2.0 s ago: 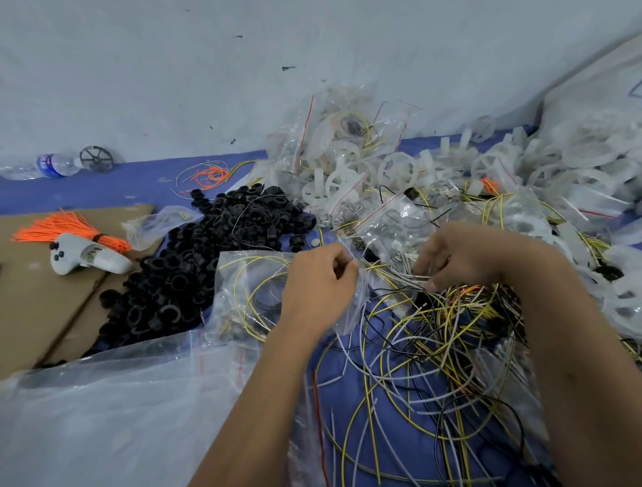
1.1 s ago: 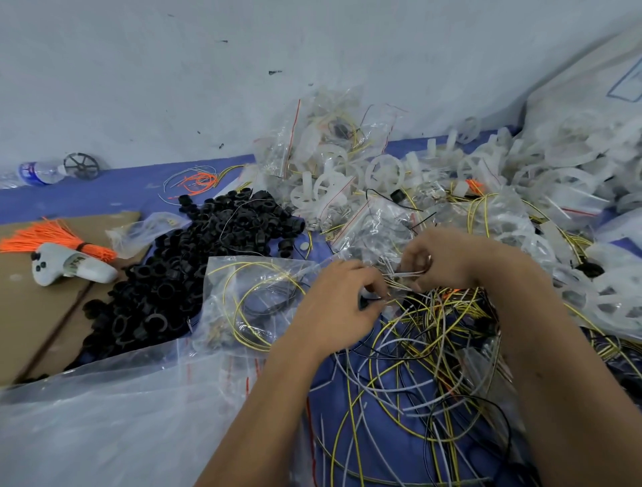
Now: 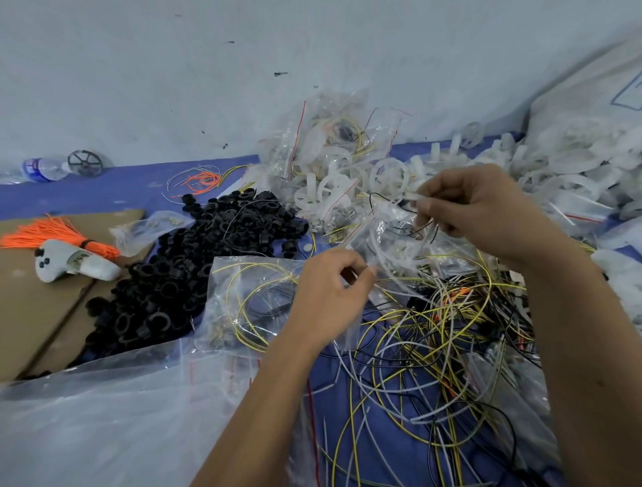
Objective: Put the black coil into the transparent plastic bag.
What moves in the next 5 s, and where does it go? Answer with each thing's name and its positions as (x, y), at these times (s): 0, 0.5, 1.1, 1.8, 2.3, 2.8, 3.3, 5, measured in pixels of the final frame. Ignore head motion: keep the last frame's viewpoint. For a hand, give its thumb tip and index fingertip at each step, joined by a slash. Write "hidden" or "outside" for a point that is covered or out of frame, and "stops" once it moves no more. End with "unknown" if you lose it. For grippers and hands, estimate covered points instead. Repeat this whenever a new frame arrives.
transparent zip bag: (266, 303) (266, 303) (266, 303) (266, 303) (263, 304) (238, 296) (262, 300) (290, 297)
white wire coil: (389, 236) (377, 245) (357, 239) (366, 226) (339, 260) (377, 258) (340, 229) (292, 297)
left hand: (372, 267)/(367, 286) (361, 239)/(364, 234) (345, 232)/(358, 238) (343, 228)/(356, 235) (347, 307)/(336, 296) (269, 263)/(260, 259) (328, 272)/(327, 272) (395, 240)/(394, 248)
right hand: (418, 203)/(417, 210) (394, 219)/(394, 228) (368, 233)/(368, 253) (379, 243)/(382, 260) (348, 268)/(354, 285) (375, 251)/(375, 270) (343, 207)/(345, 227) (342, 280)/(327, 293)

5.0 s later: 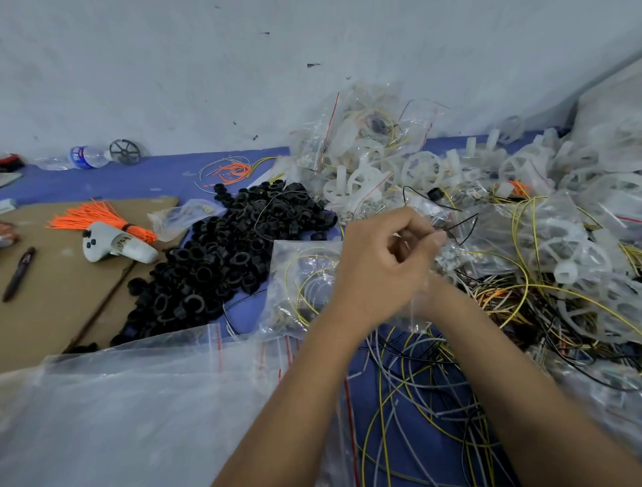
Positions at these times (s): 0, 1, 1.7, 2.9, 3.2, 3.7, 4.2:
transparent zip bag: (326, 286) (332, 290) (351, 282) (339, 274) (313, 281) (305, 279) (290, 278)
white wire coil: (323, 287) (319, 300) (340, 288) (347, 290) (301, 284) (298, 285) (285, 284)
white plastic spoked wheel: (365, 188) (365, 188) (365, 188) (365, 188) (365, 188) (365, 188) (345, 188)
left hand: (434, 234)/(433, 242) (281, 235)/(283, 251) (292, 258)/(281, 242) (336, 219)/(337, 226) (375, 223)/(365, 244) (397, 266)/(362, 269) (369, 255)/(345, 269)
right hand: (373, 273)/(358, 285) (340, 277)/(326, 269) (384, 263)/(365, 254) (391, 271)/(390, 276) (378, 283)/(369, 292) (373, 171)/(364, 173) (362, 199)/(346, 178)

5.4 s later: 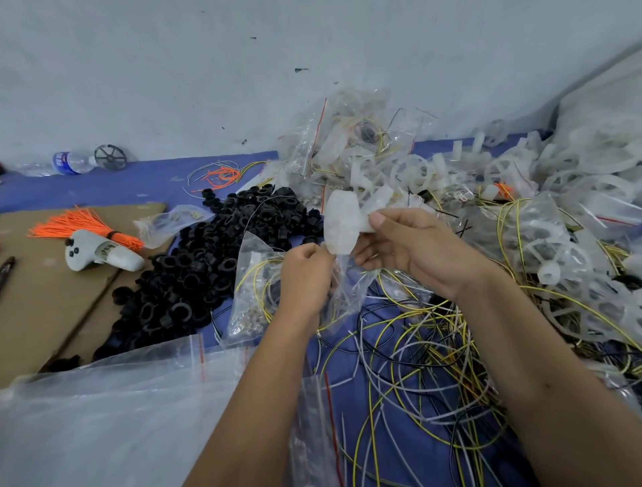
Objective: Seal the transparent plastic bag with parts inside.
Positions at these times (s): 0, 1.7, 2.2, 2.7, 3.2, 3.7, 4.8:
transparent zip bag: (281, 291) (309, 302) (306, 305) (287, 303) (286, 304) (285, 303) (290, 302)
white plastic spoked wheel: (343, 223) hidden hidden (267, 297) stops
white plastic spoked wheel: (381, 203) (365, 208) (365, 208) (365, 208) (365, 208) (403, 207) (373, 215)
left hand: (330, 252)/(329, 262) (415, 245)/(407, 249) (402, 244)/(390, 253) (362, 254)/(352, 269) (362, 275)/(356, 284) (361, 262)/(354, 272) (350, 226)/(353, 238)

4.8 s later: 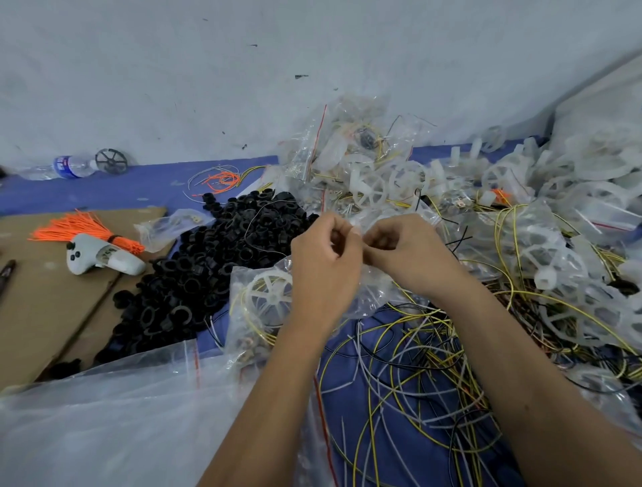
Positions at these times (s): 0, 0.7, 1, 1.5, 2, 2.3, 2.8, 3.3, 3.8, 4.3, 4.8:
transparent zip bag: (291, 306) (303, 294) (301, 295) (337, 286) (339, 299) (368, 298) (385, 314) (394, 314) (392, 309) (392, 313) (389, 320)
white plastic spoked wheel: (271, 296) (273, 295) (273, 294) (298, 308) (319, 322) (347, 354) (383, 352) (388, 347) (390, 343) (385, 346) (383, 347)
white plastic spoked wheel: (373, 221) (282, 286) (277, 286) (312, 304) (346, 297) (369, 323) (395, 316) (406, 312) (407, 306) (400, 306) (387, 307)
left hand: (350, 231)/(353, 243) (387, 220)/(382, 232) (379, 221)/(378, 237) (309, 252)/(308, 272) (335, 238)/(323, 279) (354, 244)/(356, 251) (322, 248)/(334, 246) (324, 235)/(321, 252) (300, 258)/(306, 262) (327, 220)/(323, 213) (356, 234)/(351, 239)
right hand: (352, 248)/(363, 257) (363, 294)/(348, 285) (358, 308)/(352, 295) (363, 296)/(351, 301) (364, 220)/(349, 224) (384, 196)/(372, 197) (403, 224)/(398, 235) (402, 204)/(402, 221) (409, 221)/(401, 229) (384, 211)/(385, 215) (361, 229)/(363, 231)

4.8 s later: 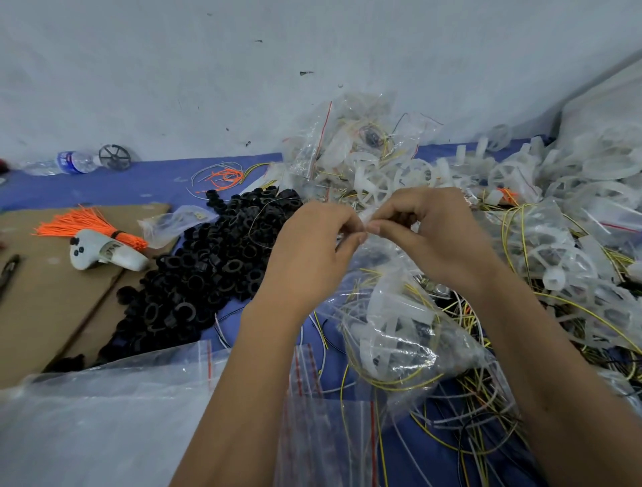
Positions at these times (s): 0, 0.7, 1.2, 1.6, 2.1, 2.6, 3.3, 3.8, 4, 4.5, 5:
transparent zip bag: (396, 319) (397, 316) (392, 317) (393, 317) (395, 318) (394, 319) (393, 301) (406, 339) stops
white plastic spoked wheel: (389, 346) (392, 346) (390, 350) (390, 347) (392, 350) (392, 349) (389, 331) (383, 366) (383, 362) stops
white plastic spoked wheel: (399, 306) (400, 304) (398, 307) (397, 305) (399, 308) (399, 308) (406, 296) (417, 332) stops
left hand: (363, 232)/(358, 237) (352, 235)/(350, 239) (336, 272)/(327, 248) (360, 246)/(364, 246) (344, 243)/(340, 245) (367, 239)/(355, 233) (329, 249)/(330, 251) (340, 274)/(341, 277) (327, 257)/(329, 264) (340, 257)/(338, 258) (342, 251)/(335, 256)
right hand: (368, 226)/(370, 229) (372, 223)/(372, 226) (381, 228)/(385, 225) (374, 235)/(368, 226) (386, 220)/(386, 224) (367, 236)/(365, 232) (397, 234)/(398, 236) (400, 293)/(397, 287) (397, 242)/(403, 256) (354, 251)/(354, 242) (350, 256)/(350, 251)

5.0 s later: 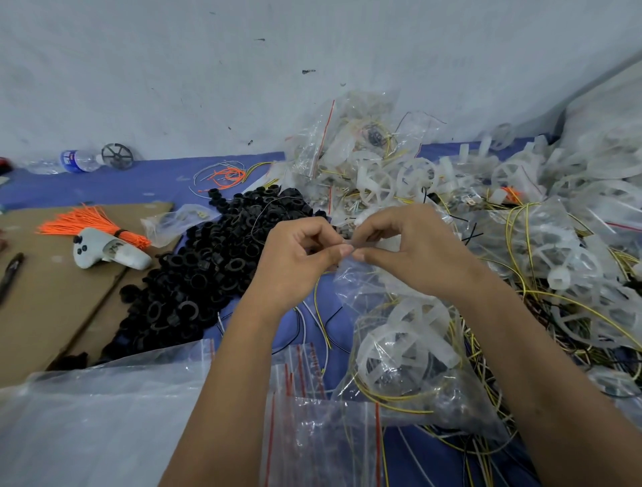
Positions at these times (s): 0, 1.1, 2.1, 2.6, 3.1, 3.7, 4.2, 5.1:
white plastic spoked wheel: (423, 327) (422, 327) (415, 328) (405, 323) stops
left hand: (345, 250)/(338, 255) (348, 253)/(348, 254) (343, 254)/(340, 257) (380, 248)/(375, 243) (375, 254)/(372, 256) (374, 251)/(371, 257) (368, 256)/(367, 259) (364, 255)/(364, 258)
right hand: (353, 255)/(354, 250) (357, 257)/(355, 252) (406, 245)/(414, 229) (382, 256)/(389, 251) (378, 251)/(379, 250) (376, 250)/(376, 248) (376, 254)/(377, 254) (370, 256)/(376, 254)

